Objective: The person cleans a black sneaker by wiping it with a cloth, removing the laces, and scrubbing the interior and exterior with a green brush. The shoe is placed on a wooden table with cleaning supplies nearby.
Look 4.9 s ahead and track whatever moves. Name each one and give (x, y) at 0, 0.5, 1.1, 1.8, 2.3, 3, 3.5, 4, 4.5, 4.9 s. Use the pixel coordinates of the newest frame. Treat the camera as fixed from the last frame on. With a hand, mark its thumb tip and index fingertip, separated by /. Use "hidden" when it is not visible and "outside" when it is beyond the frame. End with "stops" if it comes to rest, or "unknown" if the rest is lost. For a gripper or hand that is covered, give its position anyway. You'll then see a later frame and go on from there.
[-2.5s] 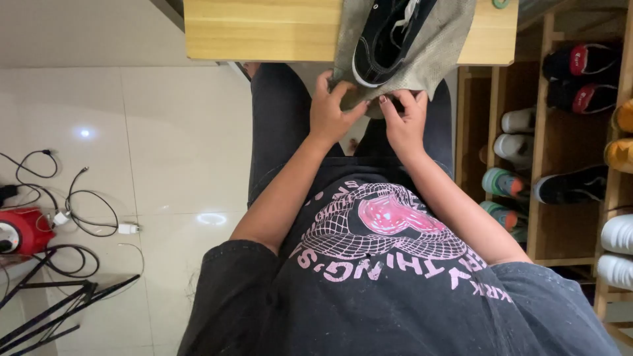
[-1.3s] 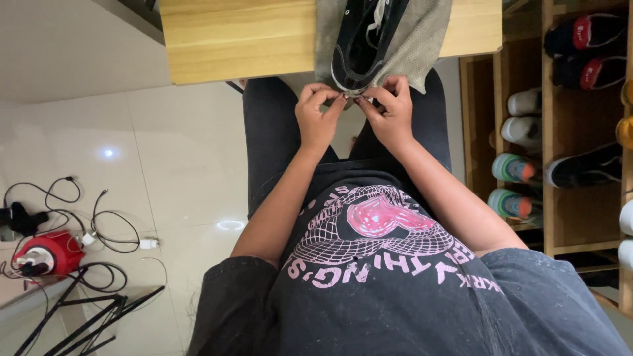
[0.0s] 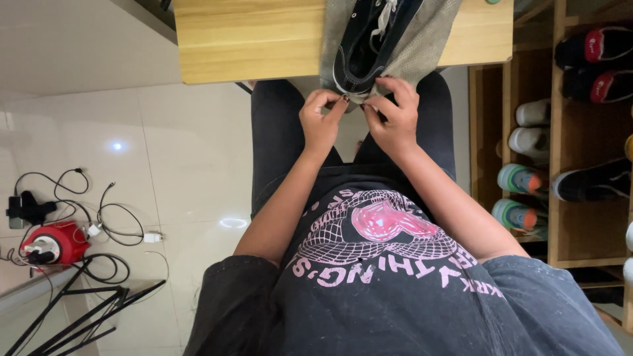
black sneaker with white laces: (376, 30) (376, 30) (393, 16) (373, 0) (366, 5) (361, 9) (363, 8) (355, 4) (363, 9) (371, 9)
grey-brown cloth: (417, 44) (419, 46) (420, 40) (417, 40) (417, 13) (409, 26) (407, 29) (408, 21) (409, 26) (408, 21)
left hand: (346, 99)/(344, 102) (355, 100)/(351, 102) (347, 74)/(339, 58) (339, 54)/(321, 71) (340, 57)/(325, 70) (329, 54)/(315, 68) (339, 45)/(323, 61) (331, 44)/(313, 64) (335, 56)/(322, 70) (344, 57)/(333, 69)
right hand: (369, 99)/(369, 103) (378, 98)/(379, 104) (416, 74)/(424, 70) (431, 91)/(448, 74) (380, 58)/(367, 50) (366, 74)/(358, 71) (397, 69)/(396, 58) (402, 56)/(393, 60) (370, 84)/(368, 83) (366, 81)/(362, 72)

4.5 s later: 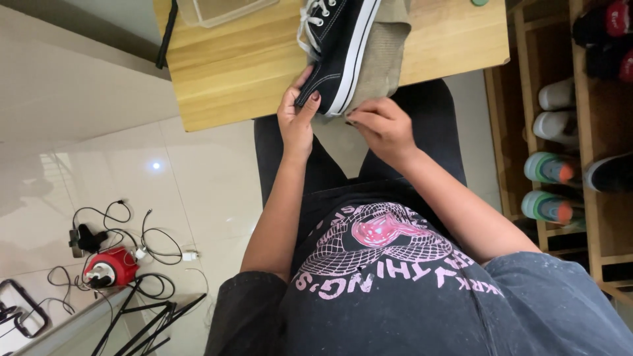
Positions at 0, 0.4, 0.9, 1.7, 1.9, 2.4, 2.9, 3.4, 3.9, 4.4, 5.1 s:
black sneaker with white laces: (338, 42) (347, 41) (346, 45) (354, 39) (351, 41) (350, 41) (339, 40) (338, 41) (339, 41) (342, 37) (341, 27)
grey-brown cloth: (383, 57) (382, 52) (382, 57) (386, 54) (385, 56) (383, 60) (382, 46) (381, 35) (384, 35) (384, 33) (379, 51)
left hand: (316, 94)/(306, 107) (324, 94)/(317, 105) (326, 94)/(311, 111) (329, 94)/(308, 111) (325, 93)/(309, 110) (325, 93)/(308, 111) (325, 103)/(312, 117) (321, 110)/(310, 119) (322, 104)/(309, 116) (321, 106)/(312, 113) (317, 107)/(314, 93)
right hand: (353, 117)/(351, 117) (349, 114)/(343, 107) (343, 115)/(340, 115) (355, 113)/(347, 108) (365, 115)/(359, 112) (389, 72)/(384, 73) (354, 97)/(347, 100) (360, 85)/(354, 85) (356, 86)/(352, 84) (358, 86)/(353, 91) (404, 26)/(404, 21)

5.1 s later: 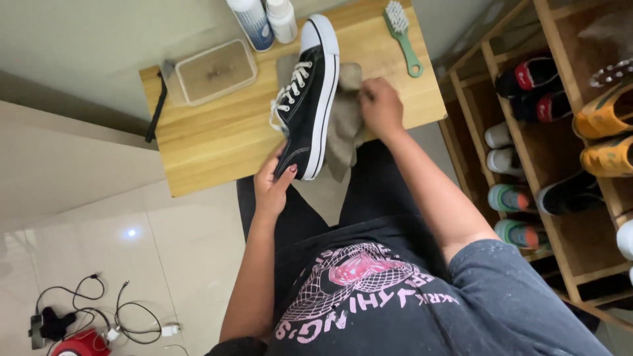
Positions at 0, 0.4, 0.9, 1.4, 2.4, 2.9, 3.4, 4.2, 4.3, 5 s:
black sneaker with white laces: (309, 99) (315, 99) (328, 94) (316, 92) (329, 96) (310, 103) (305, 102) (306, 108) (299, 118) (284, 129)
grey-brown cloth: (343, 114) (354, 113) (355, 115) (351, 111) (359, 120) (350, 116) (347, 119) (356, 111) (358, 112) (335, 129)
left hand: (295, 164)/(291, 153) (299, 164)/(294, 171) (305, 157)/(295, 167) (295, 157)/(288, 169) (311, 159)/(292, 174) (275, 163)/(262, 176) (280, 166)/(266, 180) (277, 172)/(256, 188) (262, 177)/(237, 195) (260, 183)/(233, 197)
right hand: (361, 94)/(360, 90) (350, 49)/(346, 47) (368, 72)/(368, 76) (344, 60)/(346, 55) (364, 46)/(366, 56) (375, 49)/(374, 59) (351, 82)/(360, 69) (374, 50)/(376, 54) (380, 49)/(385, 54) (322, 67)/(319, 71)

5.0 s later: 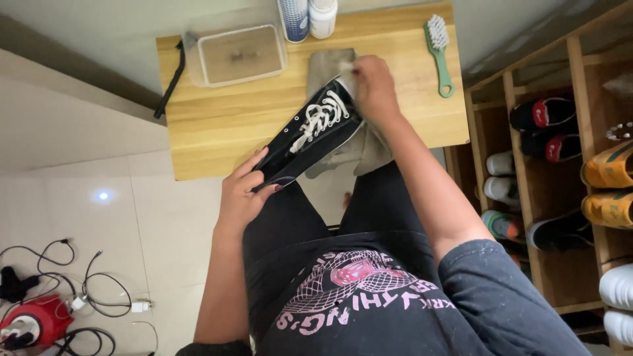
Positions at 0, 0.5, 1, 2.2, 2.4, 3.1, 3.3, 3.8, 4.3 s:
black sneaker with white laces: (315, 131) (315, 129) (321, 123) (327, 124) (325, 126) (327, 124) (328, 125) (326, 124) (335, 121)
grey-brown cloth: (360, 136) (363, 135) (372, 125) (376, 126) (373, 130) (380, 128) (380, 129) (382, 121) (388, 115)
left hand: (280, 182)/(250, 193) (279, 183)/(250, 193) (278, 182)/(252, 192) (282, 179)/(256, 191) (283, 178)/(261, 192) (286, 178)/(265, 191) (287, 178)/(273, 186) (283, 177)/(271, 180) (298, 182)/(284, 188)
right hand: (360, 71)/(355, 74) (351, 62)/(351, 72) (392, 36)/(394, 43) (397, 69)/(404, 71) (380, 74)/(382, 77) (385, 73)/(392, 74) (380, 72)/(391, 77) (413, 86)/(417, 80) (409, 121)/(426, 99)

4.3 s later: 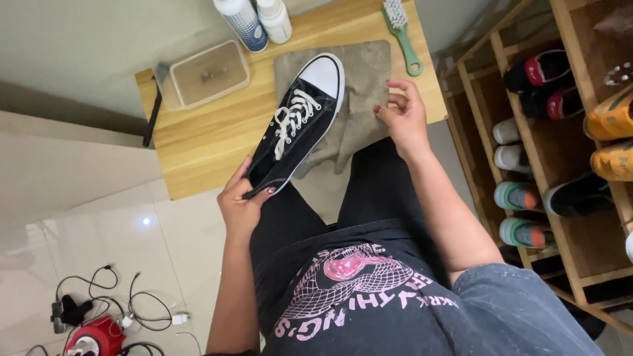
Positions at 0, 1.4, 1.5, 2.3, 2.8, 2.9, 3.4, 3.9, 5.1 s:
black sneaker with white laces: (299, 123) (297, 125) (297, 124) (296, 125) (298, 124) (300, 123) (290, 125) (296, 127) (325, 112)
grey-brown cloth: (354, 107) (343, 129) (341, 129) (344, 129) (349, 113) (340, 126) (349, 110) (345, 107) (362, 108)
left hand: (273, 188)/(260, 195) (272, 189)/(249, 206) (270, 189)/(248, 206) (271, 188)/(247, 204) (272, 189)/(261, 198) (272, 189)/(260, 198) (248, 182)/(228, 189) (250, 177)/(233, 186) (281, 140)/(263, 130)
right hand: (377, 108)/(389, 83) (341, 69)/(330, 57) (345, 77)/(332, 59) (351, 78)/(336, 58) (367, 82)/(362, 80) (350, 100)/(343, 86) (372, 77)/(376, 63) (349, 115)/(343, 97) (365, 82)/(376, 60)

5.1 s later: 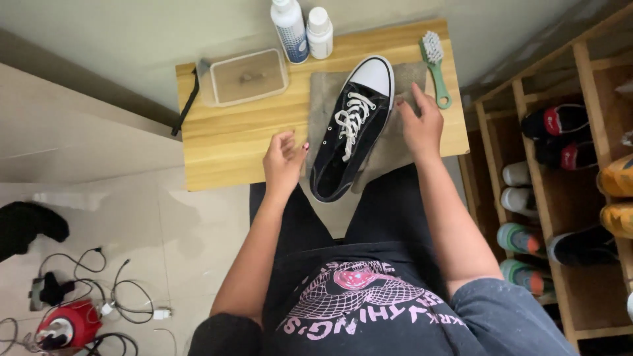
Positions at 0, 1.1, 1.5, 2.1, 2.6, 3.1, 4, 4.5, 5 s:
black sneaker with white laces: (353, 127) (370, 122) (396, 115) (394, 117) (394, 118) (394, 116) stops
grey-brown cloth: (390, 129) (335, 132) (342, 129) (360, 139) (363, 140) (348, 133) (358, 114) (356, 109) (350, 134)
left hand: (307, 146)/(291, 134) (322, 138)/(314, 123) (341, 118)/(313, 101) (352, 124)/(367, 96) (356, 116)/(371, 91) (323, 124)/(332, 92) (352, 145)/(369, 128) (361, 138)/(373, 115) (331, 145)/(311, 109)
right hand: (397, 104)/(410, 85) (397, 160)/(390, 128) (401, 156)/(394, 142) (394, 146)/(393, 149) (398, 147)/(398, 153) (398, 147)/(398, 154) (389, 139)/(394, 149) (382, 133)/(394, 145) (397, 141)/(396, 141)

